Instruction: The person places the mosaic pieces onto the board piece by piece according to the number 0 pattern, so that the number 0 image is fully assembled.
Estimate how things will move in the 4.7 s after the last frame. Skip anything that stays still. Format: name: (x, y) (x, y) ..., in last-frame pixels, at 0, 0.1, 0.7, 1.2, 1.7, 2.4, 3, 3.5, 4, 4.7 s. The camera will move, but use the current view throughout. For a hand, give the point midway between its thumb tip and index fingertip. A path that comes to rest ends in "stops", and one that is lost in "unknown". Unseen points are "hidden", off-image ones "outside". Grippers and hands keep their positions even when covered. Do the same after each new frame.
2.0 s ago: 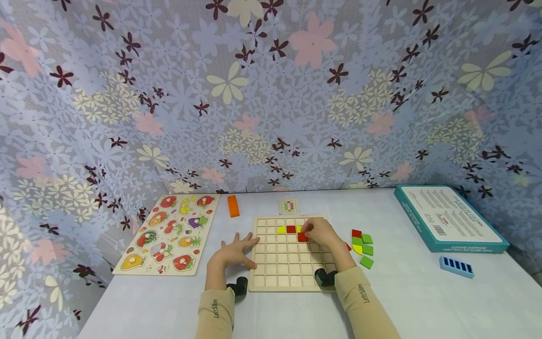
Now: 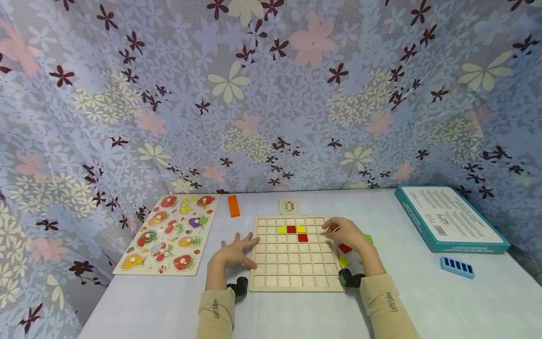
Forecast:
red square tile: (345, 249) (345, 249) (345, 249) (344, 249) (344, 243) (342, 233) (327, 226) (317, 226) (311, 231) (305, 244)
right hand: (331, 231) (332, 231) (342, 238) (348, 247) (346, 243) (343, 232) (333, 224) (323, 226) (315, 229) (312, 240)

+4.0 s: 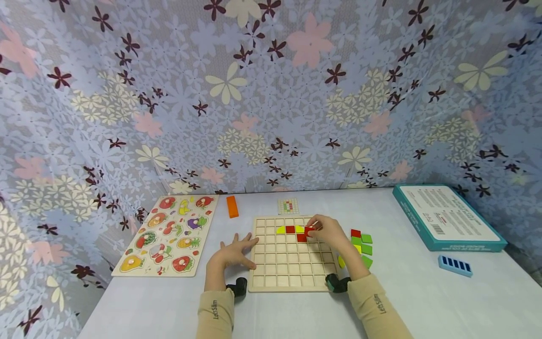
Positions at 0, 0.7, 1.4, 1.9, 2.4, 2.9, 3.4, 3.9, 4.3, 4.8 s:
red square tile: (309, 231) (303, 244) stops
right hand: (314, 229) (311, 240) (311, 244) (312, 244) (315, 238) (329, 228) (343, 225) (353, 229) stops

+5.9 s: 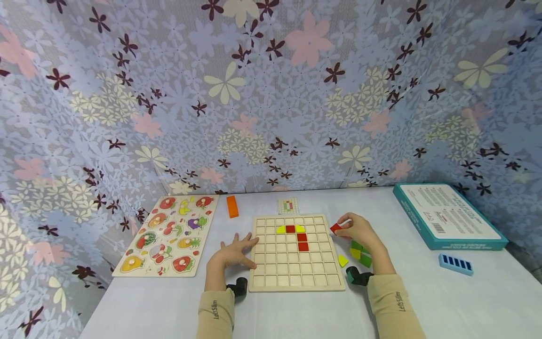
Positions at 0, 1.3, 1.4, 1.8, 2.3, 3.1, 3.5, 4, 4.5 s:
red square tile: (335, 228) (308, 248) (306, 250) (304, 256) stops
right hand: (342, 227) (316, 244) (315, 245) (312, 250) (312, 252) (318, 246) (332, 247) (345, 256) (346, 260)

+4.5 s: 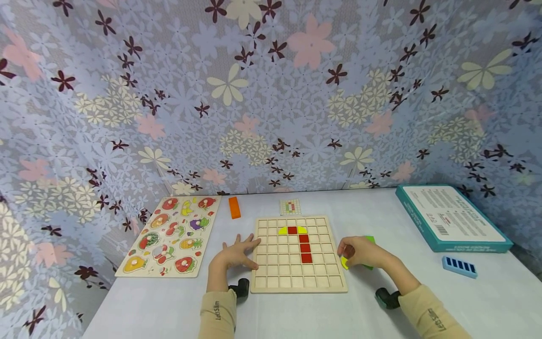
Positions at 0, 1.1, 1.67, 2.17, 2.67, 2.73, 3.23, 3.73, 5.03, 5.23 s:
yellow quarter-circle tile: (344, 263) (348, 257) (345, 247) (336, 248) (325, 255) (323, 255) (313, 266) (310, 268) stops
right hand: (348, 260) (352, 255) (347, 243) (341, 246) (328, 251) (327, 252) (319, 263) (318, 264) (318, 266) (323, 263)

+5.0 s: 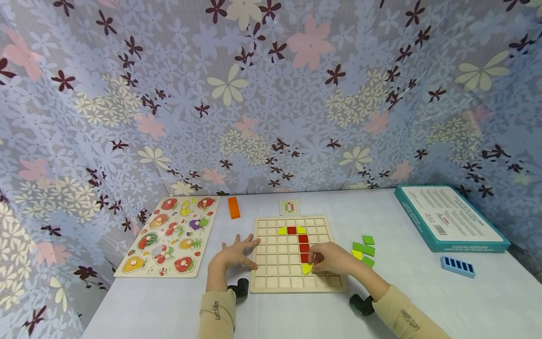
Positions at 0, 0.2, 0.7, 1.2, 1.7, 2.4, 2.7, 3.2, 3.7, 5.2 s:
green square tile: (357, 247) (357, 247) (357, 247) (357, 247) (357, 247) (358, 247) (355, 240) (344, 237) (334, 241) (299, 260)
right hand: (317, 266) (322, 263) (338, 256) (353, 247) (364, 249) (364, 246) (359, 239) (350, 235) (340, 238) (305, 253)

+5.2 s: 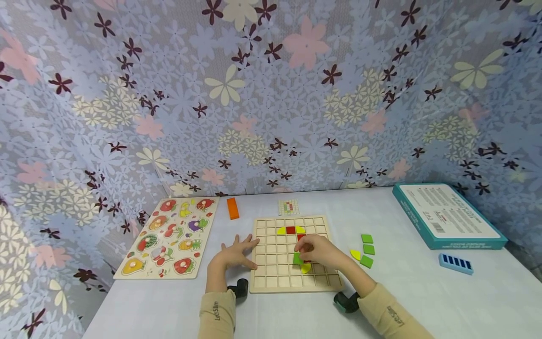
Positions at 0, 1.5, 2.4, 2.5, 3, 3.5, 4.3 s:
right hand: (303, 253) (301, 264) (324, 251) (329, 249) (346, 248) (358, 255) (355, 253)

